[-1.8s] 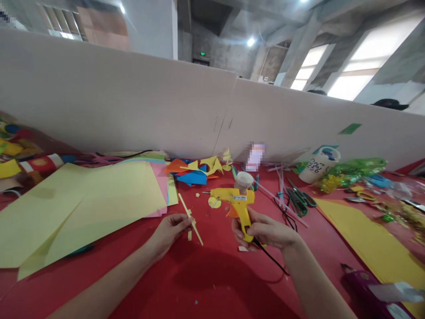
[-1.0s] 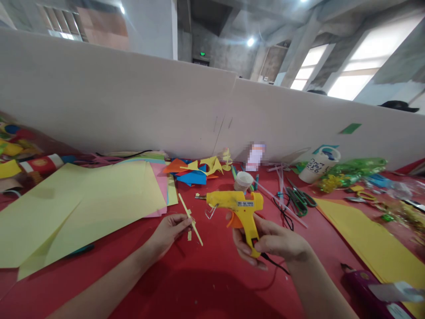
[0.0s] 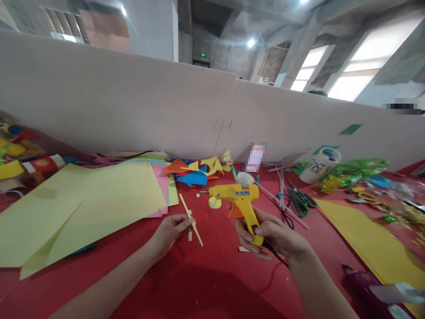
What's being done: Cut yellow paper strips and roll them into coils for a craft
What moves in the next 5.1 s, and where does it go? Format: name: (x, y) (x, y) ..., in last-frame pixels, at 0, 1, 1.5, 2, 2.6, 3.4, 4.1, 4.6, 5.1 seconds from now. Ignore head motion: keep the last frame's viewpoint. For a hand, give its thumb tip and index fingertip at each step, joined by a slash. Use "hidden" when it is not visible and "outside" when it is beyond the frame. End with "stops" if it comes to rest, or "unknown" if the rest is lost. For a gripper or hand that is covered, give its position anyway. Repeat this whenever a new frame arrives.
yellow hot glue gun: (241, 198) (276, 197) (274, 203) stops
left hand: (195, 220)/(194, 226) (195, 220)/(195, 226) (195, 220)/(195, 225) (196, 221)/(194, 231) (197, 223)/(197, 230) (197, 224)/(197, 229) (198, 230)/(199, 226) stops
right hand: (255, 232)/(246, 226) (280, 199)/(278, 211) (280, 200)/(279, 208) (194, 230)/(197, 223) (195, 231)/(200, 231) (200, 231)/(194, 232) (201, 231)/(198, 235) (201, 230)/(200, 229) (202, 229)/(200, 227)

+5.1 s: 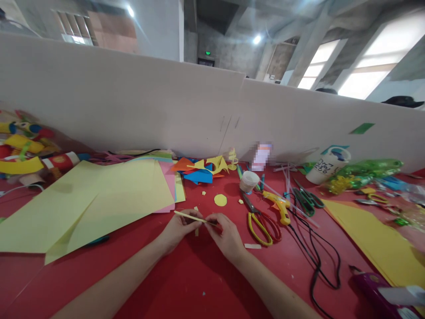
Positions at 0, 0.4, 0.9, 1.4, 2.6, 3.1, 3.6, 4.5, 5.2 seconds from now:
yellow hot glue gun: (280, 204) (280, 204) (280, 204) (280, 204) (280, 204) (280, 204) (280, 204) (280, 204) (292, 187)
right hand: (207, 225)/(206, 223) (209, 224)/(207, 227) (209, 224)/(204, 227) (208, 225)/(207, 227) (208, 224)/(207, 227) (207, 225)/(205, 226) (206, 224)/(205, 227) (275, 207)/(281, 213) (284, 196)/(288, 201)

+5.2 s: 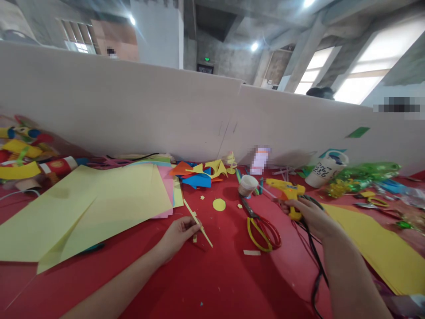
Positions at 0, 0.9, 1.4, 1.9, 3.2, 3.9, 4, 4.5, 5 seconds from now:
yellow hot glue gun: (291, 191) (231, 222) (229, 225) (228, 227) (228, 227) (240, 223) (240, 223) (284, 202) (281, 207)
right hand: (284, 200)/(288, 206) (227, 233)/(228, 241) (224, 236)/(225, 241) (223, 239)/(216, 236) (223, 238)/(216, 237) unknown

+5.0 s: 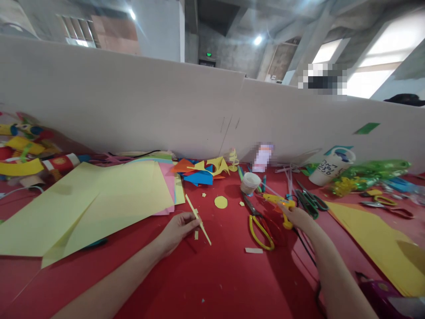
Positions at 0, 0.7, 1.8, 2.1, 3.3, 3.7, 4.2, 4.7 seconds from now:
left hand: (202, 221)/(201, 226) (203, 221)/(204, 226) (201, 220)/(201, 220) (200, 218)/(201, 218) (185, 206)/(185, 204) (187, 207)/(187, 206) (190, 209)/(191, 206) (192, 211)/(194, 207)
right hand: (280, 204)/(283, 212) (203, 230)/(203, 225) (207, 228)/(206, 235) (207, 227)/(206, 230) (206, 227)/(208, 232) stops

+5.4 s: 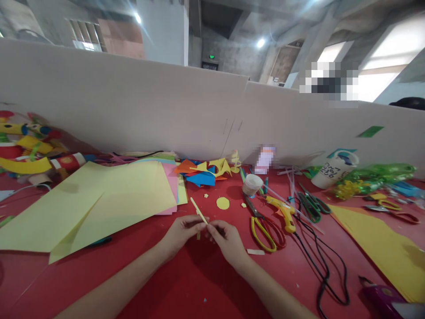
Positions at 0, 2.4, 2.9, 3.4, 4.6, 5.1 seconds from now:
thin rolled yellow paper stick: (203, 219) (198, 222) (198, 222) (198, 223) (192, 226) (201, 225)
scissors with yellow and red handles: (258, 220) hidden hidden (230, 233) (230, 229) (264, 217)
left hand: (206, 225)/(210, 221) (201, 221)/(207, 219) (201, 221)/(202, 225) (202, 220)/(199, 228) (199, 219)/(203, 220) (202, 218)/(203, 215)

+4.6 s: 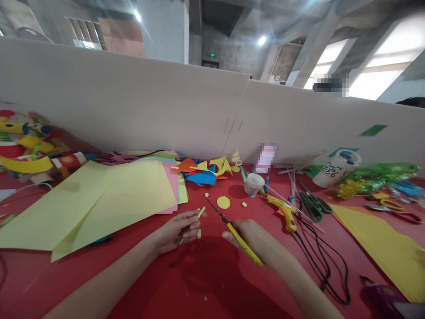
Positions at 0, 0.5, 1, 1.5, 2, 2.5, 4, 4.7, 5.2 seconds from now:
thin rolled yellow paper stick: (193, 225) (202, 223) (205, 225) (220, 212) (234, 198) (227, 210) (220, 214) stops
scissors with yellow and red handles: (231, 228) (265, 216) (267, 218) (267, 218) (267, 218) (267, 218) (260, 209) (245, 200) (246, 201)
yellow paper circle: (224, 202) (224, 202) (224, 202) (224, 202) (224, 202) (219, 223) stops
left hand: (200, 218)/(204, 219) (203, 217)/(204, 214) (206, 218)/(208, 216) (205, 218)/(210, 214) (221, 218)/(225, 206) (213, 231)/(218, 225) (218, 220)/(220, 221) stops
right hand: (223, 231)/(235, 238) (268, 217)/(273, 220) (209, 236)/(207, 234) (218, 219)/(215, 222) (235, 205)/(231, 198) (232, 206)/(226, 208) (256, 212)/(255, 208) (251, 205)/(250, 200) (282, 214)/(285, 218)

